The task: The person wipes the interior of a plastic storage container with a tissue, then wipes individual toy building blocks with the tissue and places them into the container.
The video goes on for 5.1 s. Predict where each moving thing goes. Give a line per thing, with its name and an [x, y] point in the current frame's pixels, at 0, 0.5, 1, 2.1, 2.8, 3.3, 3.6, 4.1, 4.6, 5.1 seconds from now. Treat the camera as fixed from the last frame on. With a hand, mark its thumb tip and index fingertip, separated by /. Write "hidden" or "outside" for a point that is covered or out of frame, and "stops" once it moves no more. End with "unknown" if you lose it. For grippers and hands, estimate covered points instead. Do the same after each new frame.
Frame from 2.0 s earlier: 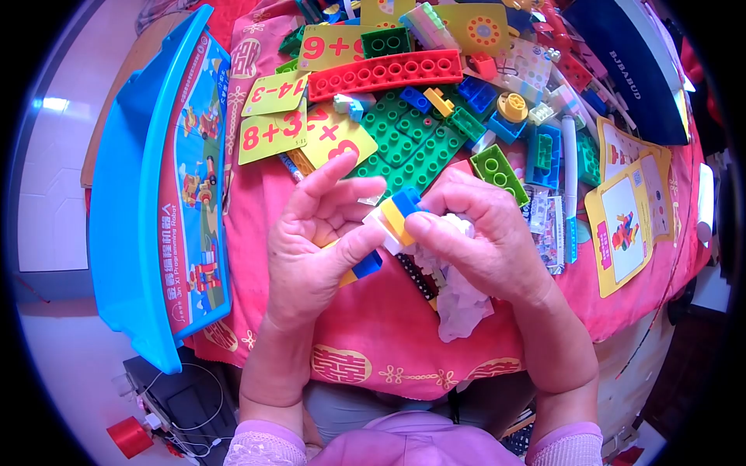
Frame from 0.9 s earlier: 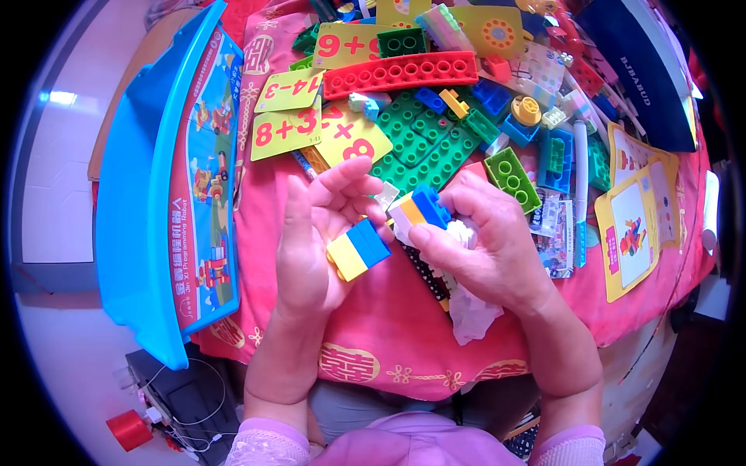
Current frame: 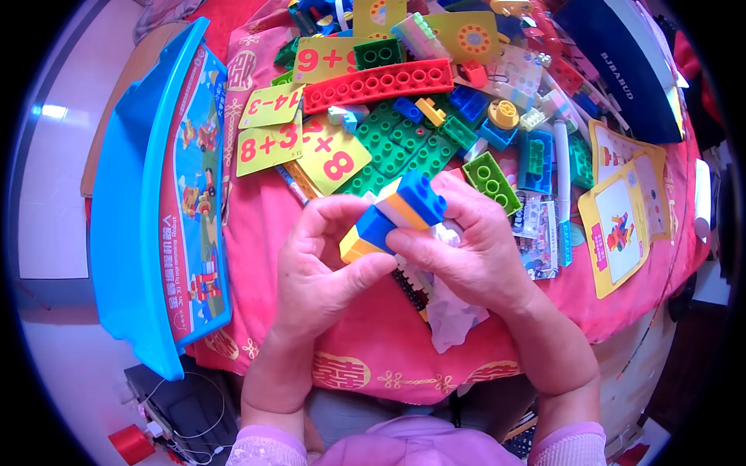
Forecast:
crumpled white tissue: [451, 305] [450, 305] [454, 300] [384, 201] [387, 198] [436, 238] [442, 283] [437, 290] [440, 302] [441, 299]
blue, yellow and white block stack: [411, 203] [422, 206] [422, 198] hidden [387, 165] stops
small blue block: [380, 225] [389, 223] [398, 229] hidden hidden [400, 224] [413, 226] [407, 223] [426, 234] [430, 226]
small blue block: [371, 233] [376, 228] [385, 230] hidden hidden [384, 224] [394, 227] [392, 224] [410, 234] [414, 226]
small yellow block: [353, 250] [346, 239] [355, 232] hidden [353, 243] [352, 223] [350, 229] [359, 226] [369, 237] [363, 235]
small yellow block: [362, 242] [359, 233] [369, 229] [382, 246] [366, 233] [368, 222] [366, 233] [375, 226] [392, 245] [396, 238]
left hand: [392, 266]/[363, 197] [385, 255]/[367, 209] [383, 246]/[373, 201] [355, 226]/[376, 196] [375, 239]/[368, 213] [358, 237]/[359, 197] [343, 236]/[359, 207] [363, 244]/[360, 212] [357, 248]/[371, 220] [345, 234]/[370, 215]
right hand: [395, 242]/[396, 216] [396, 247]/[393, 216] [405, 232]/[397, 216] [410, 226]/[396, 211] [415, 223]/[410, 202] [391, 255]/[406, 203] [399, 246]/[400, 223] [388, 250]/[392, 217] [395, 262]/[391, 240] [399, 249]/[396, 232]

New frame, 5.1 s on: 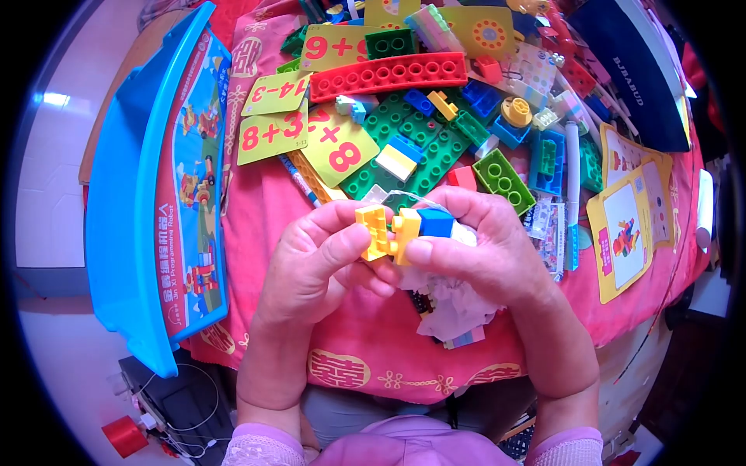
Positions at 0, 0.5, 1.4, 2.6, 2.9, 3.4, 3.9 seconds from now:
crumpled white tissue: [452, 301] [446, 300] [455, 261] [448, 251] [448, 247] [453, 271] [421, 238]
small blue block: [443, 224] [428, 218] hidden hidden hidden hidden [390, 225]
small blue block: [427, 223] [414, 218] hidden hidden hidden hidden [381, 218]
small yellow block: [372, 231] [366, 220] [374, 230] [365, 219] [362, 216] [340, 211] [345, 216]
small yellow block: [407, 234] [392, 223] [403, 226] [399, 231] [395, 231] [377, 230] [366, 240]
left hand: [354, 228]/[379, 209] [379, 231]/[382, 195] [391, 241]/[387, 198] [359, 234]/[376, 181] [361, 234]/[377, 178] [344, 227]/[350, 175] [314, 200]/[327, 173]
right hand: [411, 246]/[406, 229] [403, 228]/[405, 227] [444, 196]/[454, 185] [439, 200]/[451, 192] [441, 198]/[452, 186] [434, 219]/[444, 208] [407, 240]/[429, 228]

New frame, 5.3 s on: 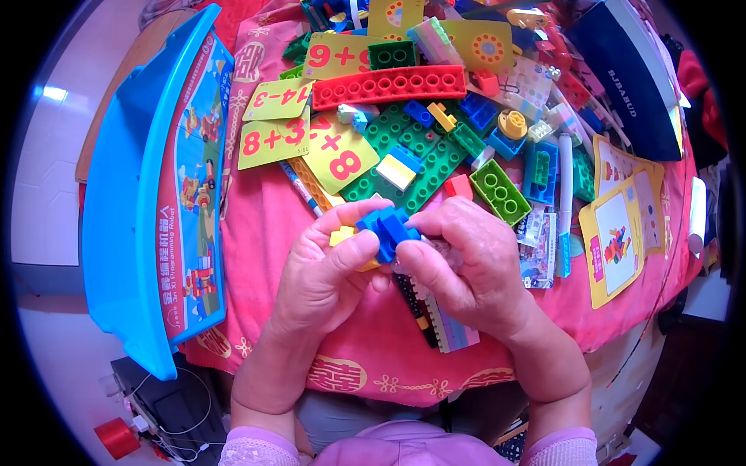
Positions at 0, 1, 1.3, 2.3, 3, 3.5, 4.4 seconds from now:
crumpled white tissue: [443, 250] [389, 234] [433, 212] [420, 239] [396, 247] [455, 260] hidden
small blue block: [396, 232] [383, 219] [401, 241] [387, 245] [376, 229] [392, 221] [402, 219]
small blue block: [377, 227] [387, 234] [390, 236] hidden [376, 252] [401, 240] hidden
small yellow block: [342, 236] [347, 233] [346, 240] [348, 238] [334, 235] [355, 232] [379, 239]
small yellow block: [368, 263] hidden hidden [369, 268] [353, 265] [375, 249] hidden
left hand: [358, 228]/[380, 195] [355, 236]/[369, 202] [374, 247]/[380, 208] [368, 235]/[374, 198] [357, 234]/[371, 203] [334, 206]/[379, 182] [365, 218]/[395, 199]
right hand: [402, 249]/[417, 230] [398, 271]/[386, 245] [449, 212]/[443, 195] [418, 240]/[419, 207] [411, 259]/[409, 248] [468, 197]/[461, 185] [409, 271]/[400, 253]

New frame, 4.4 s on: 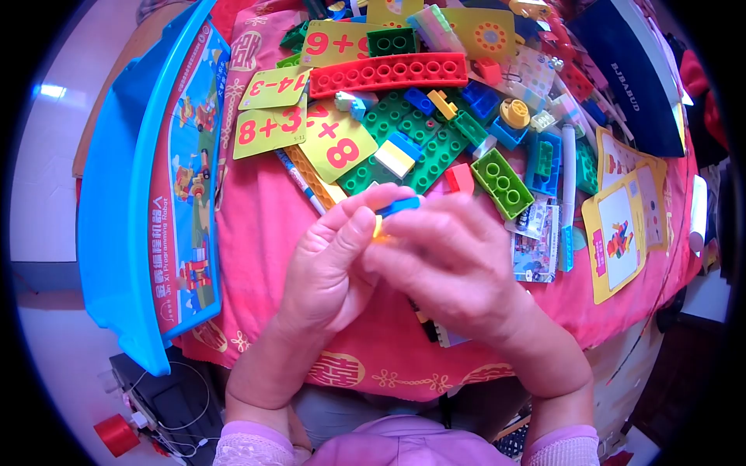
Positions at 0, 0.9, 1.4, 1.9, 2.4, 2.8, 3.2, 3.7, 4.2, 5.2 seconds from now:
crumpled white tissue: hidden [440, 211] [423, 231] [453, 234] [431, 260] [424, 261] [443, 241] [394, 184] [434, 211] [412, 245]
small blue block: [401, 207] [411, 207] [389, 216] [400, 232] [393, 229] [377, 223] [371, 225] [347, 214] [354, 215] [367, 217]
small blue block: hidden [368, 262] [367, 274] [373, 282] [375, 284] [371, 284] [357, 297] [350, 279] [353, 286] [360, 300]
small yellow block: [378, 228] [353, 251] [357, 254] [345, 242] [343, 249] [338, 252] [326, 247] [307, 245] [328, 253] [371, 269]
small yellow block: hidden [346, 279] [347, 286] [351, 288] [354, 297] hidden hidden hidden hidden [346, 305]
left hand: [363, 206]/[394, 187] [356, 211]/[377, 187] [359, 214]/[382, 202] [375, 241]/[393, 216] [389, 256]/[390, 209] [383, 248]/[386, 212] [376, 248]/[385, 222] [355, 229]/[350, 207] [417, 286]/[422, 264] [362, 225]/[389, 218]
right hand: [409, 262]/[399, 243] [418, 220]/[418, 195] [426, 236]/[432, 215] [451, 203]/[469, 189] [420, 229]/[424, 210] [423, 223]/[421, 206] [461, 186]/[464, 179] [432, 228]/[422, 194] [493, 146]/[431, 158] [420, 259]/[413, 220]

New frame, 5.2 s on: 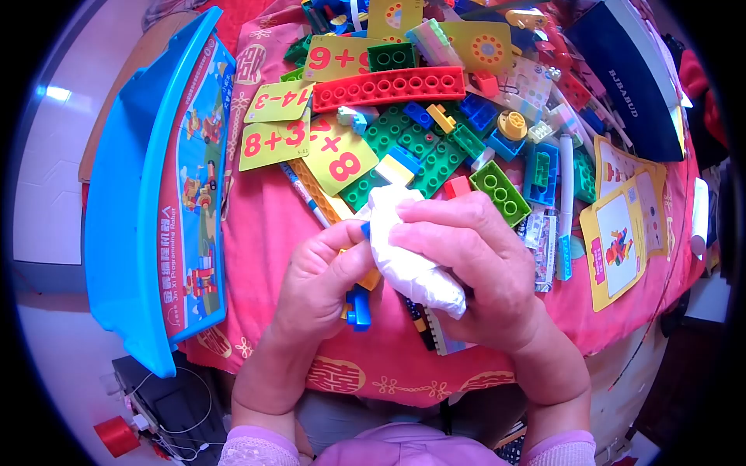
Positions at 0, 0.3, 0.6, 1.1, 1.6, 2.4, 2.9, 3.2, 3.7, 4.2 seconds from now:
crumpled white tissue: [408, 256] [411, 259] [458, 222] [418, 237] [381, 244] [426, 233] [406, 247] [402, 273] [403, 282] [424, 252]
small blue block: [366, 230] [365, 222] [376, 228] [375, 234] [371, 233] [366, 231] [362, 238] [357, 233] [350, 225] [363, 216]
small blue block: [359, 308] [353, 300] [356, 292] [349, 295] [345, 278] [351, 279] [352, 281] [354, 297] [337, 264] [357, 250]
small yellow block: [369, 278] [367, 271] [338, 247] hidden hidden [357, 255] [350, 259] [348, 255] [344, 248] [341, 242]
small yellow block: [346, 312] [342, 309] [343, 300] [341, 309] [344, 295] [343, 294] [339, 295] [342, 307] [331, 287] [338, 280]
left hand: [361, 237]/[388, 231] [359, 231]/[385, 226] [356, 229]/[377, 224] [356, 236]/[389, 214] [333, 213]/[375, 209] [343, 214]/[378, 209] [333, 213]/[366, 222] [353, 237]/[392, 215] [321, 202]/[351, 216] [332, 205]/[362, 189]
right hand: [416, 270]/[408, 233] [412, 273]/[408, 244] [447, 236]/[459, 189] [417, 257]/[415, 220] [400, 295]/[386, 273] [426, 246]/[418, 214] [406, 264]/[396, 228] [402, 292]/[386, 256] [406, 305]/[391, 274] [414, 263]/[407, 231]

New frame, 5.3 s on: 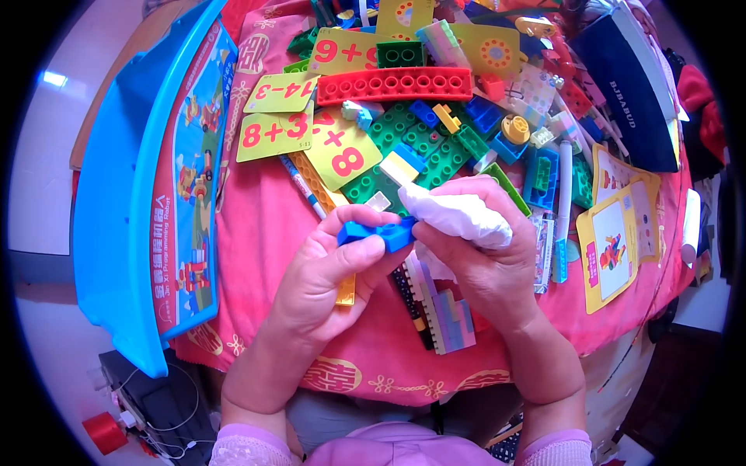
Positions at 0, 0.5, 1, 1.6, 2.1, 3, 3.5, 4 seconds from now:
crumpled white tissue: [457, 217] [411, 256] [458, 224] [432, 245] [405, 251] [395, 249] [408, 230] [408, 244]
small blue block: [358, 234] [338, 220] [340, 238] [338, 246] [346, 253] [341, 224] [350, 227] [353, 222]
small blue block: [396, 235] [371, 225] [390, 228] [386, 234] [374, 228] [356, 217] [369, 231] [370, 225]
small yellow block: [345, 290] [339, 280] [341, 294] [351, 295] [330, 249] [332, 270] [330, 269] [339, 269]
left hand: [370, 239]/[378, 209] [350, 234]/[357, 206] [368, 258]/[359, 225] [375, 253]/[361, 230] [374, 239]/[371, 231] [320, 193]/[377, 176] [329, 200]/[371, 176] [330, 193]/[364, 181]
right hand: [420, 233]/[433, 201] [405, 270]/[401, 238] [432, 240]/[440, 197] [416, 252]/[420, 221] [412, 262]/[403, 229] [401, 275]/[388, 248] [414, 260]/[404, 230] [403, 265]/[387, 241]

